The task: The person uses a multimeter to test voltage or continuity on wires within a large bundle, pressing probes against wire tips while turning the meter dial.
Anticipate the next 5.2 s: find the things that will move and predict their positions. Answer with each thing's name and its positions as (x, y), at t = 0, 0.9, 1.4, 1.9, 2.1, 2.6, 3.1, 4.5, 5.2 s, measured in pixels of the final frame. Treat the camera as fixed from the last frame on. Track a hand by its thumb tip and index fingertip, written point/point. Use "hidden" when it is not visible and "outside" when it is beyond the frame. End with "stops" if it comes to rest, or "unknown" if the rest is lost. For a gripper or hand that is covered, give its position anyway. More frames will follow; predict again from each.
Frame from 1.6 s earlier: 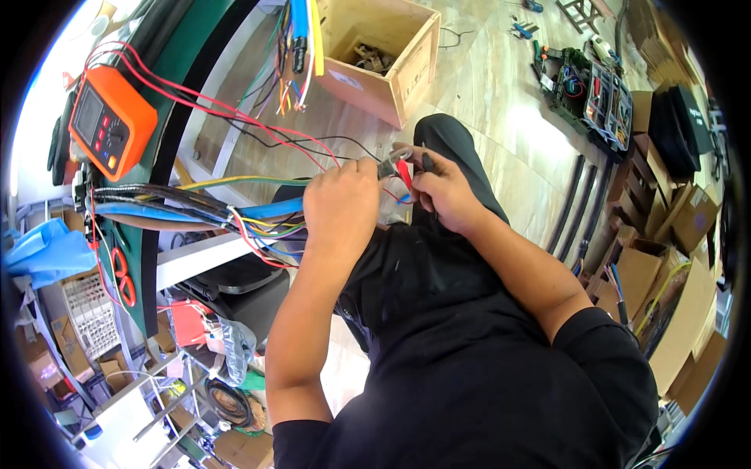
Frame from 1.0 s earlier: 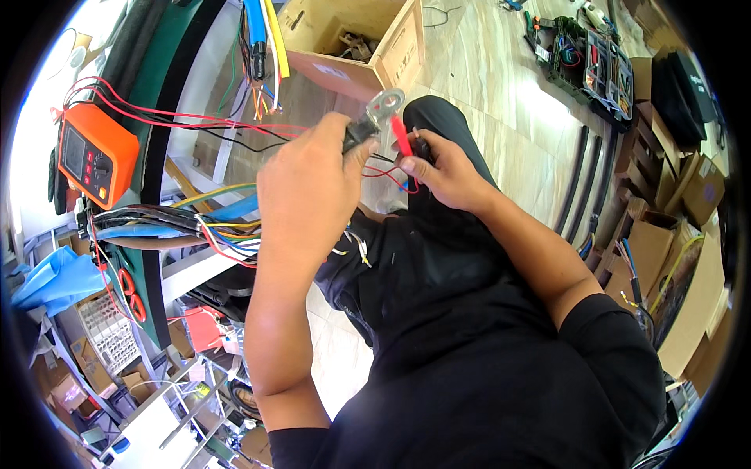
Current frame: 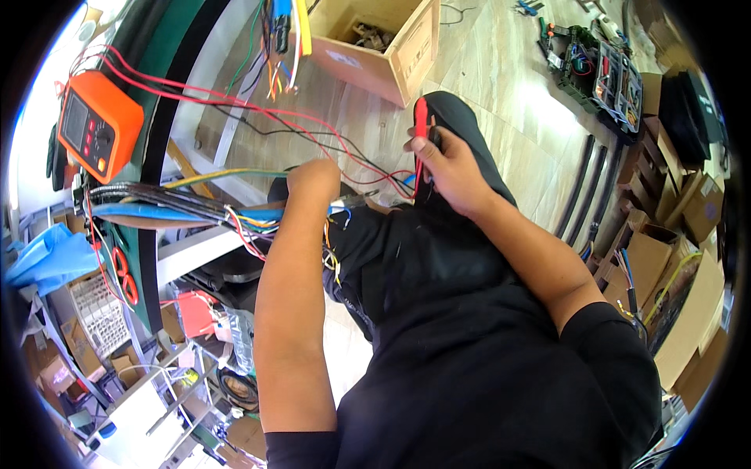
red test probe: (421, 121) (411, 156) (402, 187) (375, 185) (372, 182) (355, 192) (335, 204) stops
black test probe: (434, 141) (441, 162) (473, 145) (338, 97) (301, 94) (305, 81) stops
thick brown wire with red-sleeved ring lug: (268, 206) (243, 223) (241, 240) (280, 225) (285, 220) (269, 236) stops
left hand: (327, 185)/(324, 182) (372, 181)/(356, 170) (387, 207)/(367, 198) (376, 196)/(359, 198) (370, 193)/(357, 196) (343, 209)/(319, 189) (123, 170)/(89, 174) (141, 168)/(107, 170) (140, 168)/(107, 168)
right hand: (413, 141)/(411, 146) (419, 186)/(412, 154) (442, 157)/(441, 138) (326, 109)/(343, 119) (288, 103)/(301, 113) (285, 88)/(299, 103) stops

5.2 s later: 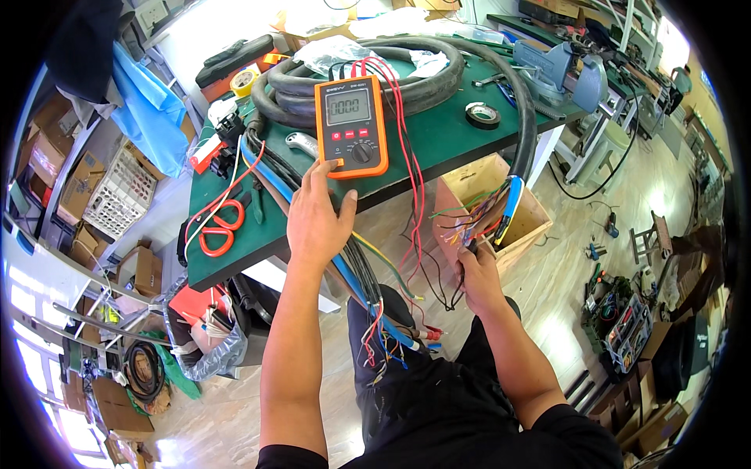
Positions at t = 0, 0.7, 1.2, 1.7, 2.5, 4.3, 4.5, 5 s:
red test probe: (433, 333) (433, 333) (433, 333) (433, 333) (433, 333) (433, 333) (444, 328) (475, 313)
black test probe: (472, 247) (472, 248) (471, 247) (472, 246) (473, 248) (480, 296) (453, 322) (468, 326)
left hand: (352, 196)/(328, 162) (351, 196)/(332, 163) (347, 194)/(333, 164) (352, 196)/(323, 162) (350, 196)/(321, 162) (346, 188)/(310, 162) (449, 323)/(445, 310) (468, 319)/(453, 314)
right hand: (461, 247)/(458, 255) (462, 248)/(458, 254) (462, 248)/(459, 257) (463, 246)/(459, 259) (462, 249)/(459, 258) (467, 300)/(465, 301) (447, 326)/(442, 326) (466, 331)/(457, 311)

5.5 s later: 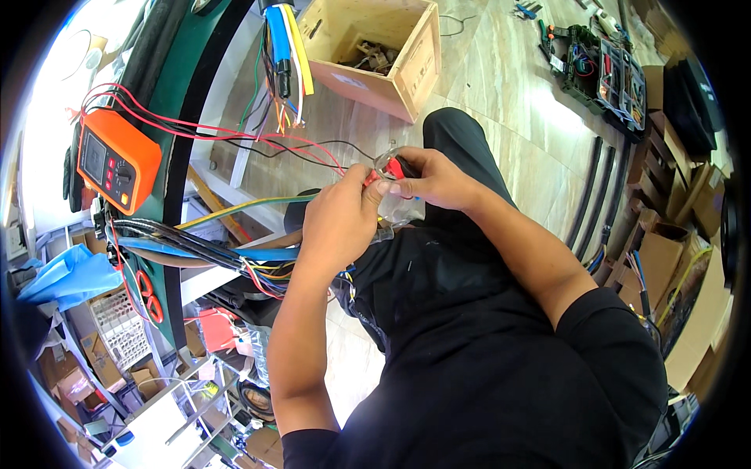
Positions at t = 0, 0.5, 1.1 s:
red test probe: (395, 169) (452, 110) (427, 115)
black test probe: (410, 168) (449, 136) (444, 133)
thick brown wire with red-sleeved ring lug: (279, 240) (272, 242) (172, 261)
left hand: (383, 181)/(366, 187) (382, 186)/(364, 191) (367, 156)/(354, 141)
right hand: (389, 190)/(380, 170) (437, 125)/(433, 131) (422, 143)/(420, 132)

